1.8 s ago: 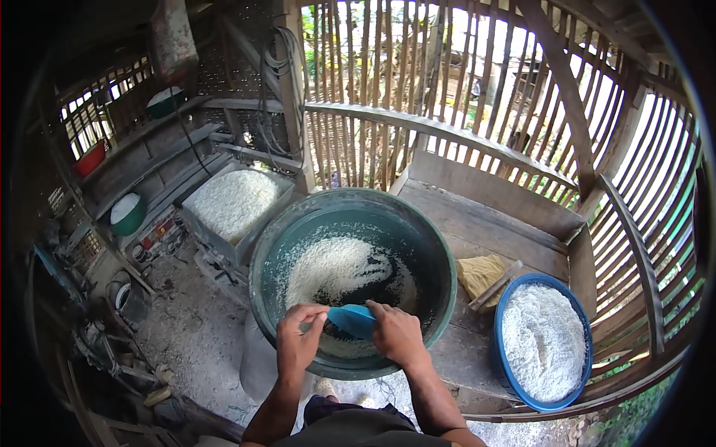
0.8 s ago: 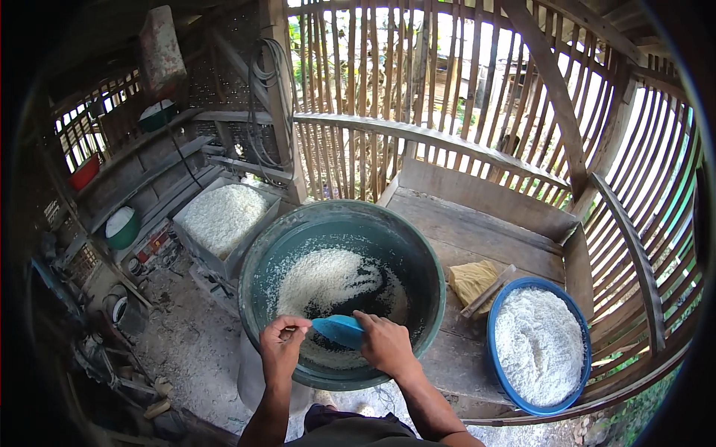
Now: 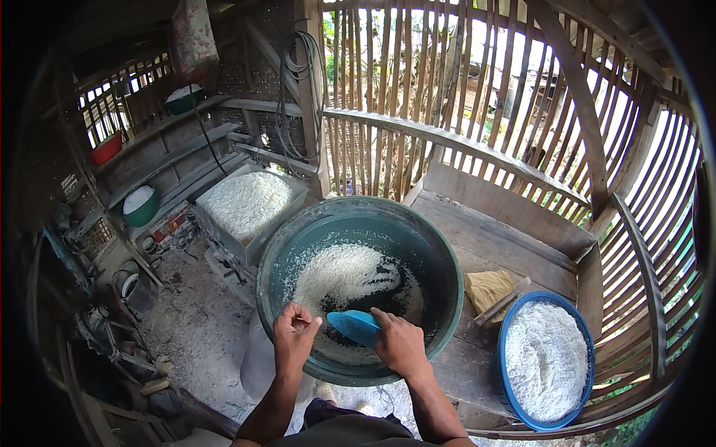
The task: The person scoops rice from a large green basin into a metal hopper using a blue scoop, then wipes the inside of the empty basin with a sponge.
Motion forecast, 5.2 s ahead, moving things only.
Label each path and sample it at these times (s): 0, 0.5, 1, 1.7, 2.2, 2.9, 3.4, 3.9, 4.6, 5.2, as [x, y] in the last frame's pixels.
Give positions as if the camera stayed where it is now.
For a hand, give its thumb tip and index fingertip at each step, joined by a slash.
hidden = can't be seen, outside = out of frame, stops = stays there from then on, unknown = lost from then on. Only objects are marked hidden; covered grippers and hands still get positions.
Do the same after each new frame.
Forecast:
blue plastic scoop: [354, 326] [357, 327] [359, 327] [392, 300] [396, 282] [342, 301] [355, 282] [386, 260] [385, 325] [435, 307]
left hand: [317, 319]/[311, 320] [328, 318]/[329, 319] [323, 317]/[328, 306] [343, 317]/[339, 303] [303, 320]/[277, 297] [312, 331]/[292, 303] [308, 335]/[289, 305] [303, 331]/[283, 299] [304, 332]/[283, 302] [304, 317]/[300, 276]
right hand: [382, 337]/[375, 310] [383, 338]/[376, 311] [384, 341]/[378, 310] [420, 313]/[408, 287] [415, 278]/[410, 259] [363, 299]/[353, 282] [373, 297]/[368, 277] [392, 288]/[389, 266] [388, 310]/[394, 310] [447, 307]/[441, 290]

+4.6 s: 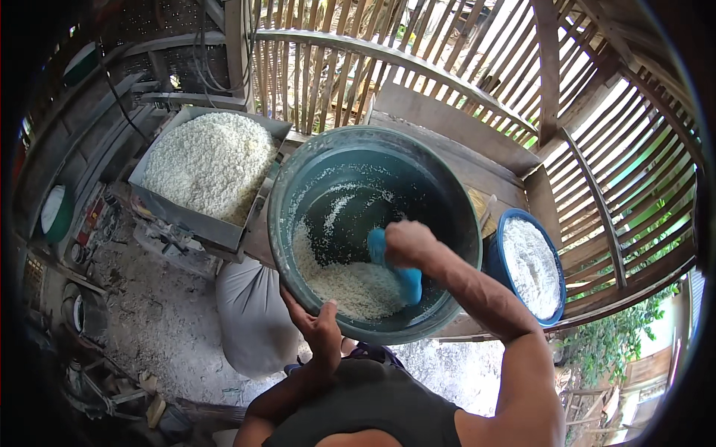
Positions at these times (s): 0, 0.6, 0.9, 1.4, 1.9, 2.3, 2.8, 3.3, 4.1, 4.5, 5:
large green basin: [375, 235] [390, 233] [412, 230] [413, 229] [381, 235] [374, 239] [372, 240] [372, 240] [398, 240] [436, 214] [421, 194]
blue plastic scoop: [395, 264] [432, 234] [413, 272] [379, 209] [379, 183] [300, 112] [228, 64] [288, 61] [394, 283] [554, 260] [552, 264]
left hand: [331, 303]/[285, 275] [335, 288]/[306, 238] [367, 271]/[338, 209] [367, 292]/[336, 226] [314, 282]/[286, 233] [314, 283]/[270, 244] [315, 269]/[272, 236] [314, 277]/[267, 245] [305, 291]/[278, 245] [331, 273]/[295, 210] [314, 276]/[271, 227]
right hand: [396, 248]/[399, 246] [445, 233]/[436, 217] [428, 270]/[422, 263] [386, 243]/[392, 229] [399, 190]/[382, 185] [332, 108]/[316, 109] [248, 49]/[233, 29] [326, 54]/[310, 26] [426, 284]/[415, 261] [566, 264]/[564, 263] [484, 211]/[492, 196]

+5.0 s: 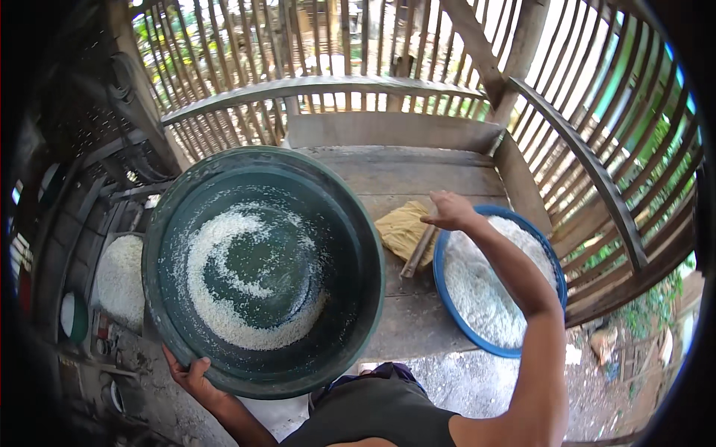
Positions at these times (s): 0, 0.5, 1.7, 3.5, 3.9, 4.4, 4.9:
large green basin: [264, 272] [253, 271] [242, 275] [265, 283] [261, 287] [271, 286] [270, 285]
yellow sponge: [405, 230] [392, 209] [399, 184] [296, 211] [252, 292] [215, 274] [252, 270]
left hand: [202, 366]/[169, 330] [216, 374]/[176, 340] [216, 362]/[178, 325] [205, 317]/[187, 273] [202, 318]/[182, 272] [204, 317]/[185, 270] [206, 301]/[187, 268]
right hand: [422, 223]/[432, 199] [400, 210]/[409, 185] [403, 184]/[410, 161] [313, 231]/[319, 218] [267, 301]/[264, 297] [241, 284]/[239, 277] [256, 282]/[258, 278]

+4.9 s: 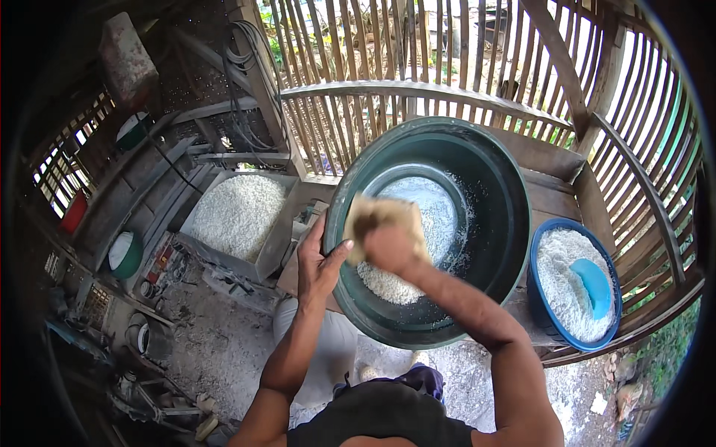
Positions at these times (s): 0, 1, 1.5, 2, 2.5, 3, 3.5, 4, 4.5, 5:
large green basin: [426, 232] [417, 231] [419, 231] [421, 233] [421, 235] [418, 238] [425, 240] [426, 236] [429, 235] [381, 184]
yellow sponge: [385, 229] [420, 273] [439, 279] [427, 232] [450, 265] [404, 277] [427, 275] [449, 278] [459, 276] [521, 180]
left hand: [348, 242]/[334, 209] [333, 256]/[325, 214] [332, 264]/[320, 225] [342, 270]/[331, 227] [337, 277]/[322, 236] [339, 272]/[326, 231] [346, 259]/[332, 224] [344, 245]/[331, 220] [350, 257]/[333, 221] [310, 275]/[291, 262]
right hand: [380, 244]/[381, 241] [436, 285]/[440, 276] [459, 292]/[464, 262] [440, 258]/[450, 222] [454, 275]/[465, 266] [423, 287]/[417, 257] [421, 296]/[420, 295] [437, 318]/[416, 294] [467, 306]/[443, 299] [531, 211]/[548, 190]

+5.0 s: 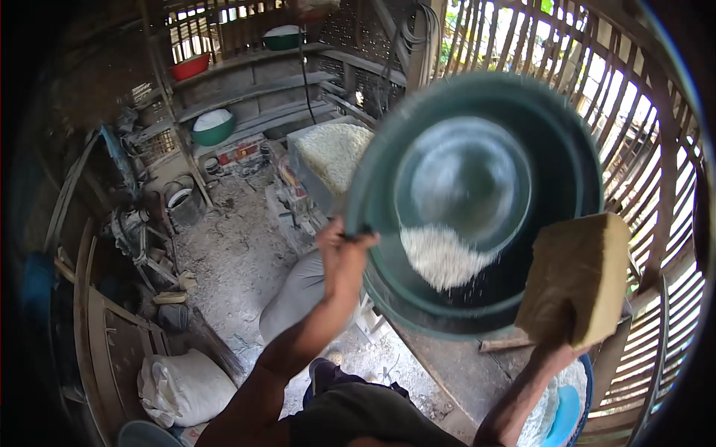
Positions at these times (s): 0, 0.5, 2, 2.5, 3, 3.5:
large green basin: [474, 205] [364, 45] [361, 46] [350, 39] [354, 37] [378, 46]
yellow sponge: [575, 279] [492, 238] [326, 84] [353, 89] [361, 78] [339, 102]
left hand: [375, 234]/[369, 214] [244, 79]/[241, 81] [257, 80]/[253, 76] [245, 80]/[241, 79] [244, 83]/[241, 77] [263, 90]/[259, 81]
right hand: [566, 309]/[589, 303] [488, 265]/[516, 255] [334, 88]/[325, 62] [358, 91]/[355, 69] [366, 78]/[369, 62] [347, 93]/[350, 76]

